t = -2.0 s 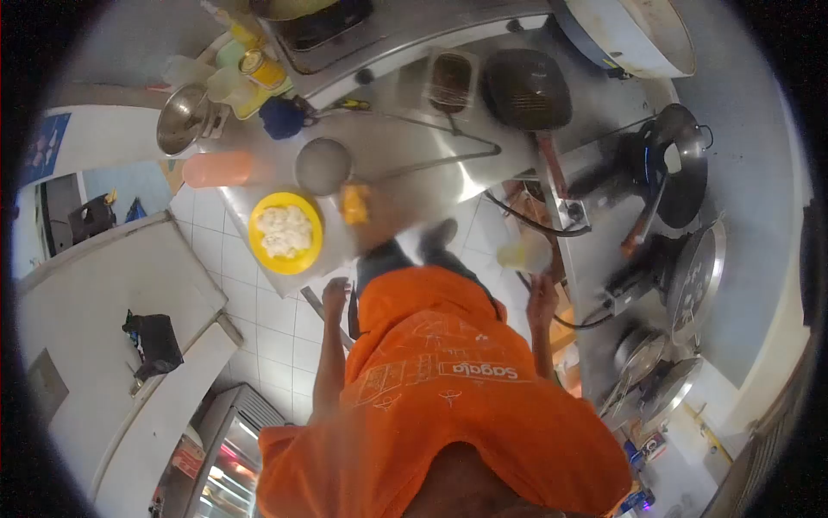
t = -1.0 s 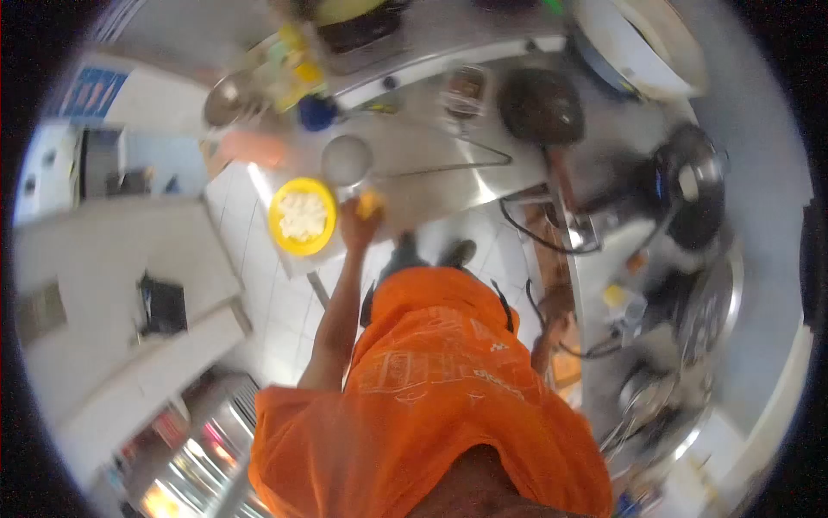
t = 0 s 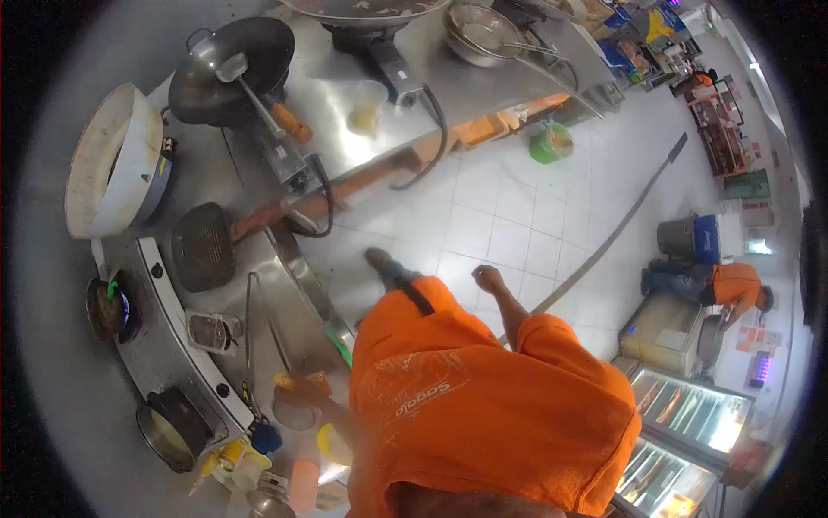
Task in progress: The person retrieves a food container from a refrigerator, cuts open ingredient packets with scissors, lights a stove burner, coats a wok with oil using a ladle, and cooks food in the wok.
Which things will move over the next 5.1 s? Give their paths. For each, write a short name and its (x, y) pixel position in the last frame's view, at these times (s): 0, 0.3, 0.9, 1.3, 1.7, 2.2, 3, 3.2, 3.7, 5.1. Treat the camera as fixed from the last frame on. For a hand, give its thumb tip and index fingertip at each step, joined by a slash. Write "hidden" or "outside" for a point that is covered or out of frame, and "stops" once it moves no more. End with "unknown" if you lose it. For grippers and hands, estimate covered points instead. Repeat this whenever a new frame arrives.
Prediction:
yellow ingredient packet: (283, 382) (277, 387) (289, 324) (292, 332) stops
red-orange ingredient packet: (318, 385) (318, 385) (318, 385) (318, 385) (318, 385) (318, 385) (321, 387) (342, 404) (346, 416) (327, 433)
left hand: (291, 372)/(279, 384) (282, 378)/(271, 389) (292, 329)/(277, 330) (349, 380)/(343, 376) (446, 383)/(443, 386) (450, 374)/(445, 374) (406, 413)/(399, 417) (353, 420)/(345, 430) (339, 436)/(337, 428) (317, 443)/(315, 437)
right hand: (474, 272)/(474, 274) (449, 265)/(448, 266) (373, 232)/(369, 236) (305, 185)/(303, 193) (303, 190)/(305, 182) (314, 211)/(308, 210) (319, 384)/(316, 381) (335, 402)/(333, 404) (265, 430)/(265, 425) (266, 335)/(266, 327)

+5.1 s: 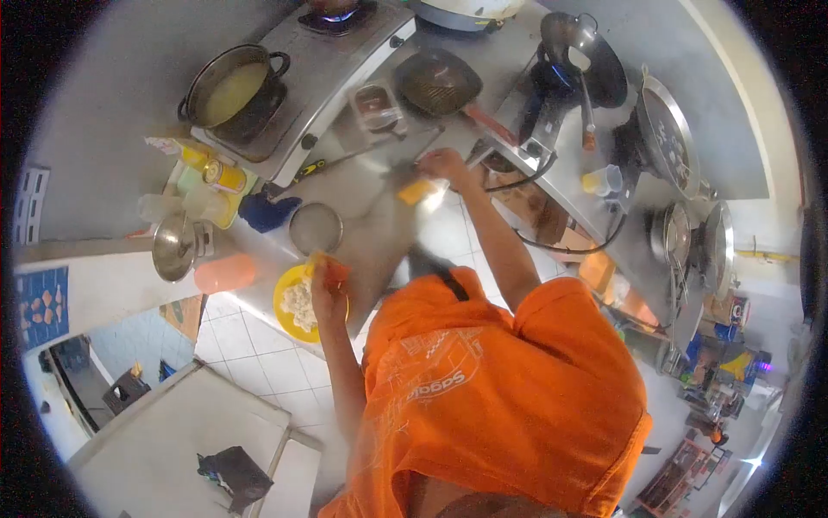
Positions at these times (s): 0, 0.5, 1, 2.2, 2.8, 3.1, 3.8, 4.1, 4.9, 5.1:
red-orange ingredient packet: (331, 272) (330, 288) (327, 283) (345, 237) (359, 211) (358, 210) (367, 210) stops
black-handled scissors: hidden hidden (444, 176) (414, 213) (402, 184) (400, 184) (398, 193) (399, 192) (397, 191) (395, 185)
left hand: (326, 265)/(330, 260) (327, 281)/(328, 276) (337, 289)/(324, 272) (348, 238)/(350, 229) (370, 202)/(369, 201) (369, 197)/(367, 199) (379, 204)/(378, 203) (381, 207)/(382, 205) (384, 201)/(385, 204) (386, 203)/(382, 209)
right hand: (420, 167)/(422, 166) (421, 184)/(427, 178) (440, 165)/(452, 165) (431, 230)/(427, 208) (422, 192)/(421, 181) (421, 188)/(418, 185) (410, 202)/(404, 199) (408, 200)/(405, 198) (406, 198)/(405, 193) (399, 190)/(409, 185)

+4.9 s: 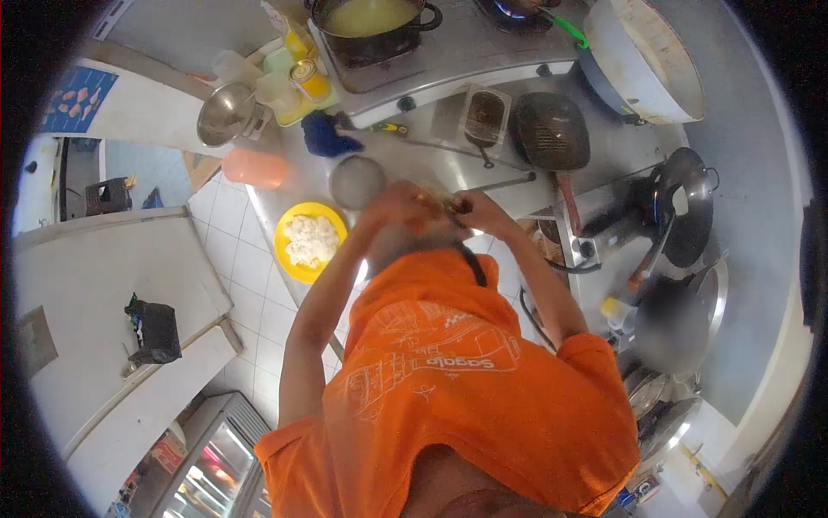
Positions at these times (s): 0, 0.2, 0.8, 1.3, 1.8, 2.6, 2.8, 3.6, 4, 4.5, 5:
yellow ingredient packet: (463, 214) (463, 214) (463, 214) (463, 214) (463, 214) (425, 220) (409, 232) (393, 235) stops
red-orange ingredient packet: (423, 207) (420, 208) (436, 163) (434, 151) stops
black-handled scissors: (452, 207) (453, 202) (492, 231) (500, 233) (500, 222) (484, 213) (487, 215) (482, 240) (469, 242) (464, 242) (461, 233)
left hand: (434, 215)/(433, 215) (435, 217)/(427, 217) (448, 163)/(445, 163) (415, 152)/(401, 135) (456, 209)/(450, 193) (423, 225)/(417, 219) (407, 242)/(402, 225) (431, 213)/(433, 212) (434, 224)/(432, 223) (439, 231)/(439, 222) (448, 232)/(437, 223)
right hand: (454, 219)/(457, 214) (454, 209)/(465, 210) (488, 235)/(496, 242) (497, 240)/(505, 251) (497, 232)/(510, 222) (485, 221)/(495, 211) (482, 224)/(496, 210) (480, 264)/(496, 246) (466, 261)/(477, 256) (457, 257)/(471, 251) (466, 245)/(469, 242)

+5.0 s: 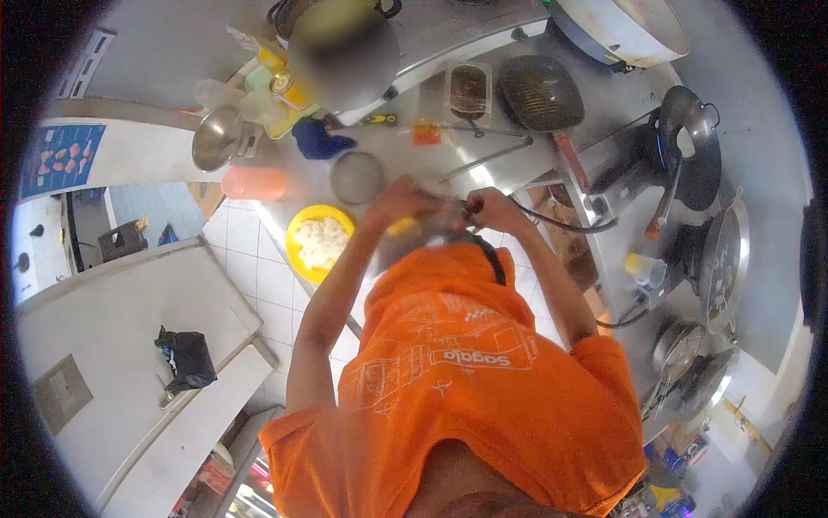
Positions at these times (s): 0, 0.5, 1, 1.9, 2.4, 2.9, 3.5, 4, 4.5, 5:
small greenish clear packet: (431, 198) (412, 195) (428, 194) (465, 203) (458, 189) (388, 134) (399, 143) stops
black-handled scissors: (463, 207) (476, 196) (478, 190) (481, 177) stops
left hand: (447, 207)/(436, 200) (418, 195)/(420, 191) (431, 203)/(428, 206) (472, 212)/(467, 211) (464, 197)/(462, 186) (400, 139)/(388, 127) (402, 175)/(392, 161) (393, 215)/(395, 205) (488, 245)/(495, 241) (593, 215)/(588, 208)
right hand: (470, 219)/(473, 214) (486, 210)/(493, 179) (443, 186)/(438, 177) (488, 177)/(488, 176) (488, 170)/(489, 168) (588, 220)/(587, 220) (600, 209)/(592, 203) (594, 253)/(588, 251) (638, 292)/(641, 293) (659, 297)/(651, 292)

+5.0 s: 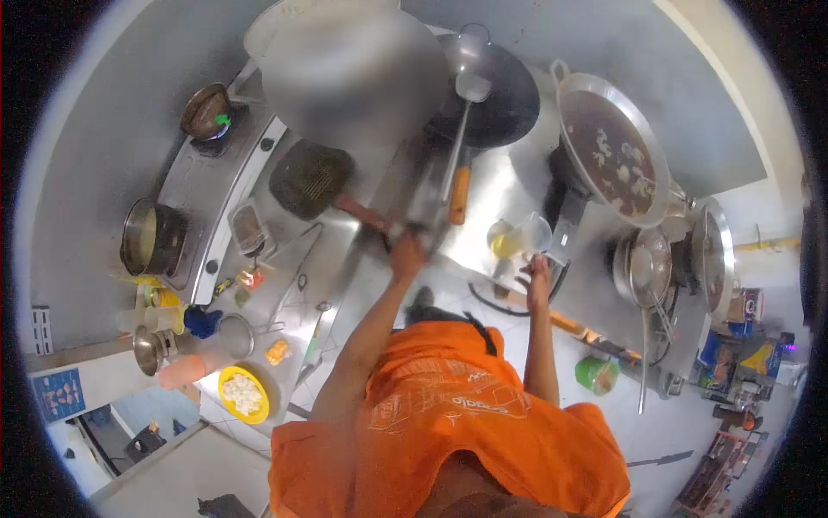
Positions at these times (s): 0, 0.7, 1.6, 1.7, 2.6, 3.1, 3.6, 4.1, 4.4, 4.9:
clear plastic measuring cup: (520, 238) (503, 120) (521, 28) (520, 62) (517, 214) stops
long metal wok spatula: (461, 132) (461, 132) (461, 132) (461, 132) (461, 132) (472, 125) (508, 118) (482, 120) (482, 123) (485, 137)
left hand: (419, 239)/(413, 235) (418, 234)/(412, 233) (375, 258)/(379, 261) (373, 256)/(378, 258) (436, 222)/(447, 220) (455, 202)/(465, 206) (461, 202)/(469, 201) (446, 209)/(458, 207) (377, 237)/(391, 233) (346, 349)/(350, 345)
right hand: (540, 257)/(532, 258) (519, 130)/(528, 134) (515, 29)/(524, 35) (517, 62)/(527, 66) (528, 235)/(532, 234) (463, 174)/(484, 158) (563, 141)/(545, 122) (495, 156)/(500, 155) (496, 164)/(496, 158) (534, 172)/(533, 167)

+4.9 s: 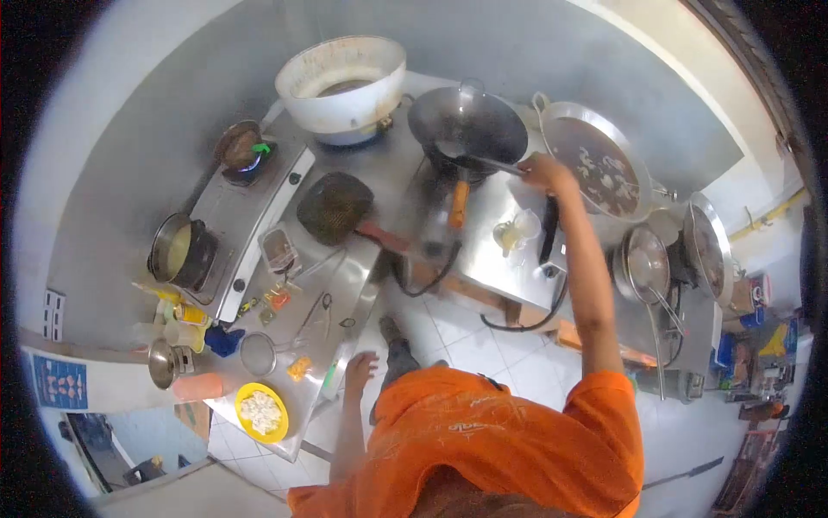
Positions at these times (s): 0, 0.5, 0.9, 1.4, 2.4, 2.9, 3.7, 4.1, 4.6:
long metal wok spatula: (484, 161) (503, 155) (500, 159) (486, 169) (485, 154) (472, 147) (477, 153) (471, 155) (490, 153)
left hand: (370, 357)/(374, 355) (370, 428)/(373, 424) (371, 363)/(383, 358) (436, 226)/(449, 231) (459, 186)/(475, 204) (464, 197)/(473, 210) (473, 218)/(475, 220) (474, 213)/(480, 215) (474, 224)/(481, 221)
right hand: (524, 174)/(523, 172) (531, 169)/(532, 164) (527, 177)/(526, 171) (508, 217)/(508, 202) (514, 172)/(511, 165) (515, 173)/(511, 162) (507, 182)/(505, 174) (509, 177)/(505, 167) (536, 156)/(526, 155)

